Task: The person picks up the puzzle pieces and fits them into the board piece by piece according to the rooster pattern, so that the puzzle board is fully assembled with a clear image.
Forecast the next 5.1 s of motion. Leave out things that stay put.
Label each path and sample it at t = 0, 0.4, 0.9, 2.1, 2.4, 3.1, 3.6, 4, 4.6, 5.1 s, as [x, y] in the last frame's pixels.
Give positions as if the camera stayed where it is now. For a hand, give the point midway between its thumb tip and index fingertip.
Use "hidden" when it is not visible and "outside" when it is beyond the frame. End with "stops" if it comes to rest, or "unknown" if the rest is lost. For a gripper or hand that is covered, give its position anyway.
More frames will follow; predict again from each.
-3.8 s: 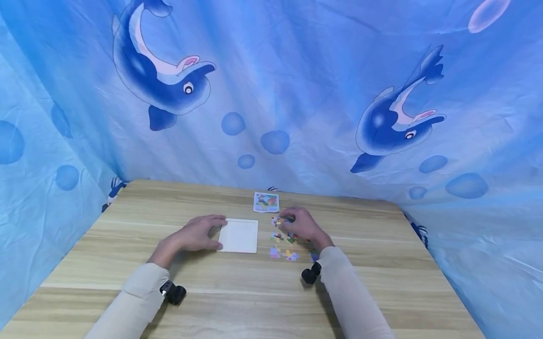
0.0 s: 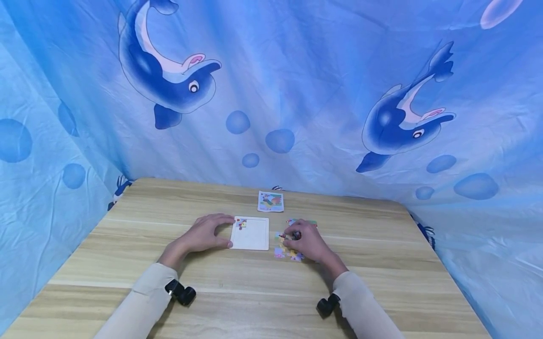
green and yellow edge puzzle piece: [281, 236] [280, 236] [278, 233] [239, 233] stops
right hand: [279, 240] [279, 240] [276, 237] [238, 235] [237, 234] [236, 233] [236, 233] [236, 234] [246, 230] [277, 246]

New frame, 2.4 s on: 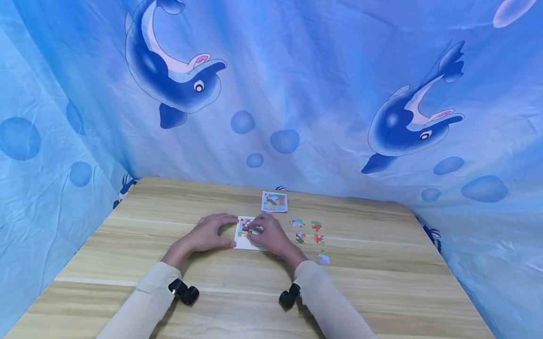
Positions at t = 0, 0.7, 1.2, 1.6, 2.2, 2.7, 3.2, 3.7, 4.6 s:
pink-purple corner puzzle piece: [283, 253] [283, 253] [283, 253] [283, 253] [283, 253] [283, 253] [284, 253] [284, 252] [266, 241]
right hand: [241, 234] [240, 233] [240, 233] [240, 234] [250, 230] [281, 247] [282, 256] [282, 258] [264, 242]

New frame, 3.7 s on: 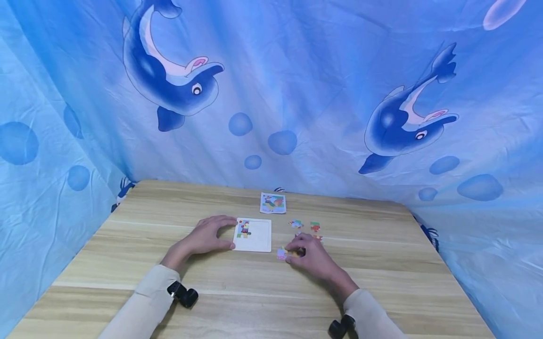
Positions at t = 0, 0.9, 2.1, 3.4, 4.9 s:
pink-purple corner puzzle piece: [283, 253] [265, 242] [241, 243] stops
right hand: [281, 259] [263, 243] [239, 244] [288, 223] [295, 226]

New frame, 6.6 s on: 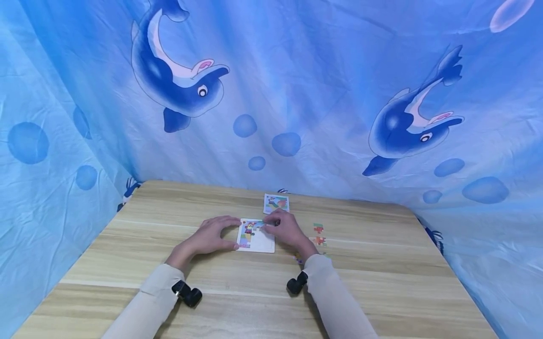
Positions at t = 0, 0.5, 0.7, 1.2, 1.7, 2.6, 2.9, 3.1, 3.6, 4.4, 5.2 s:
dark green multicolored puzzle piece: hidden hidden hidden hidden hidden [303, 239] [303, 239] [303, 239] [303, 240] [289, 234] [263, 233]
right hand: [257, 226] [256, 227] [255, 227] [255, 227] [256, 227] [301, 242] [301, 244] [301, 244] [301, 245] [287, 236] [261, 235]

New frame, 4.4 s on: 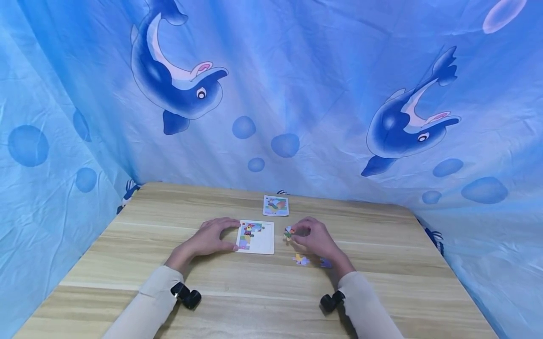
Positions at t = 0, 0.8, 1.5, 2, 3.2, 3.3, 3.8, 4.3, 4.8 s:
dark green multicolored puzzle piece: [288, 234] [262, 234] [255, 235] stops
right hand: [286, 237] [260, 236] [253, 238] [252, 238] [276, 242] [285, 247] [302, 262] stops

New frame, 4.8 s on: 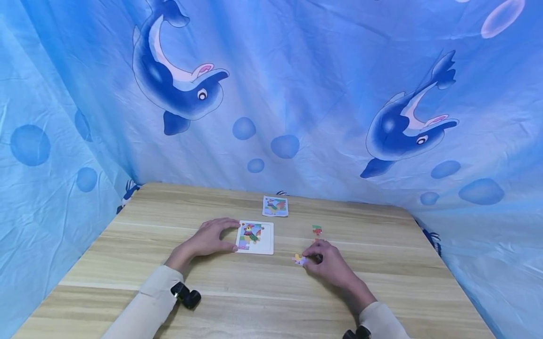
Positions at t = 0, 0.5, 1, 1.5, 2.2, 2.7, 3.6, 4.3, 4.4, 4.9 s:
yellow and purple puzzle piece: [300, 260] [290, 249] [265, 245] [255, 244] stops
right hand: [300, 264] [288, 253] [263, 247] [253, 247] [252, 247] [248, 245] [246, 248] [278, 231] [289, 227] [316, 229]

